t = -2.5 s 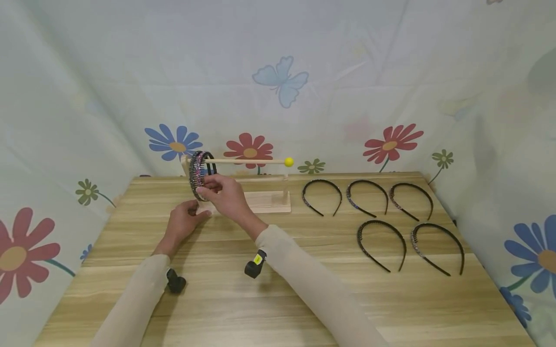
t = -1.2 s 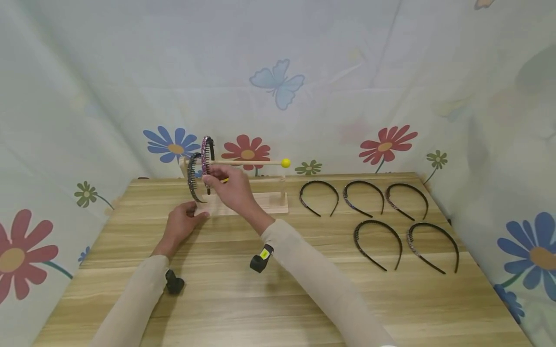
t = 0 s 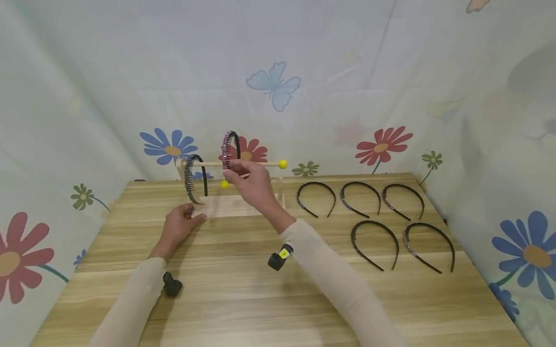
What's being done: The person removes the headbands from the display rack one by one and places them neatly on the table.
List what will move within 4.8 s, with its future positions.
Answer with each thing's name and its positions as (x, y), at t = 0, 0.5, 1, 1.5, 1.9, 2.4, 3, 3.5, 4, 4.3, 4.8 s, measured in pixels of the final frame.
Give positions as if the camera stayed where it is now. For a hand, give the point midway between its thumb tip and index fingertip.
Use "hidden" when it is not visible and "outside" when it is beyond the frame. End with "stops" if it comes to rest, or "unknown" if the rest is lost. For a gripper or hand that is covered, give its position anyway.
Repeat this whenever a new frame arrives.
black headband with pink beads: (230, 150) (243, 150) (256, 151) (266, 152) (272, 154) (276, 153) (290, 160) (297, 168) (309, 188) (312, 196) (317, 211)
right hand: (221, 168) (234, 168) (243, 168) (250, 167) (256, 168) (259, 167) (271, 173) (280, 180) (288, 198) (290, 206) (293, 219)

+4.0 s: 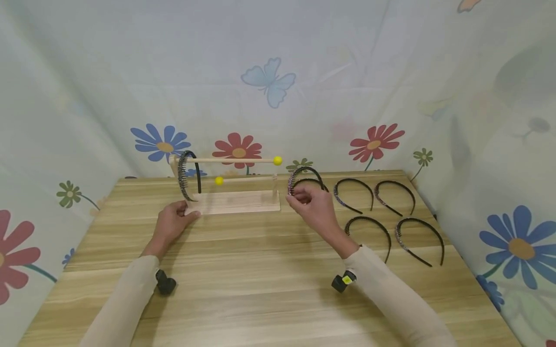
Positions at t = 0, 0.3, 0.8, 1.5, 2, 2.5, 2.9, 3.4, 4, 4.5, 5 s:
black headband with pink beads: (305, 184) (308, 192) (312, 207) (318, 224) (317, 231) (317, 233) stops
right hand: (283, 195) (285, 203) (289, 216) (292, 227) (292, 231) (290, 232) (290, 232) (293, 224) (275, 201) (240, 187) (208, 180)

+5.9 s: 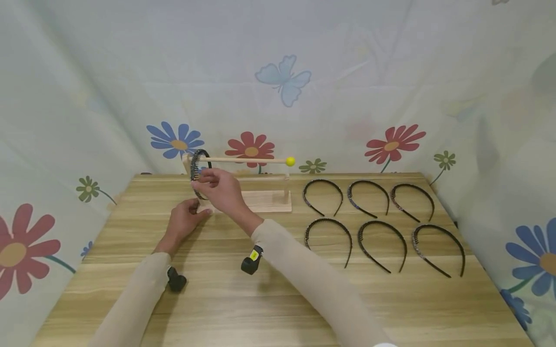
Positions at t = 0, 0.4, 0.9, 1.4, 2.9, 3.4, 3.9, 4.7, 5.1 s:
black toothed headband: (201, 172) (200, 170) (202, 168) (203, 157) (243, 146) (259, 145) (275, 144) (290, 147) (296, 152)
right hand: (194, 178) (192, 180) (195, 180) (198, 172) (236, 166) (252, 166) (265, 164) (278, 166) (279, 170)

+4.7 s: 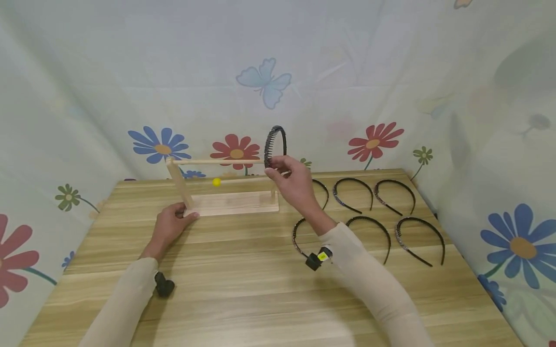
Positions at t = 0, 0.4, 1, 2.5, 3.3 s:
black toothed headband: (275, 147) (281, 153) (276, 171) (263, 229) (261, 238)
right hand: (263, 166) (263, 170) (255, 184) (238, 229) (237, 234)

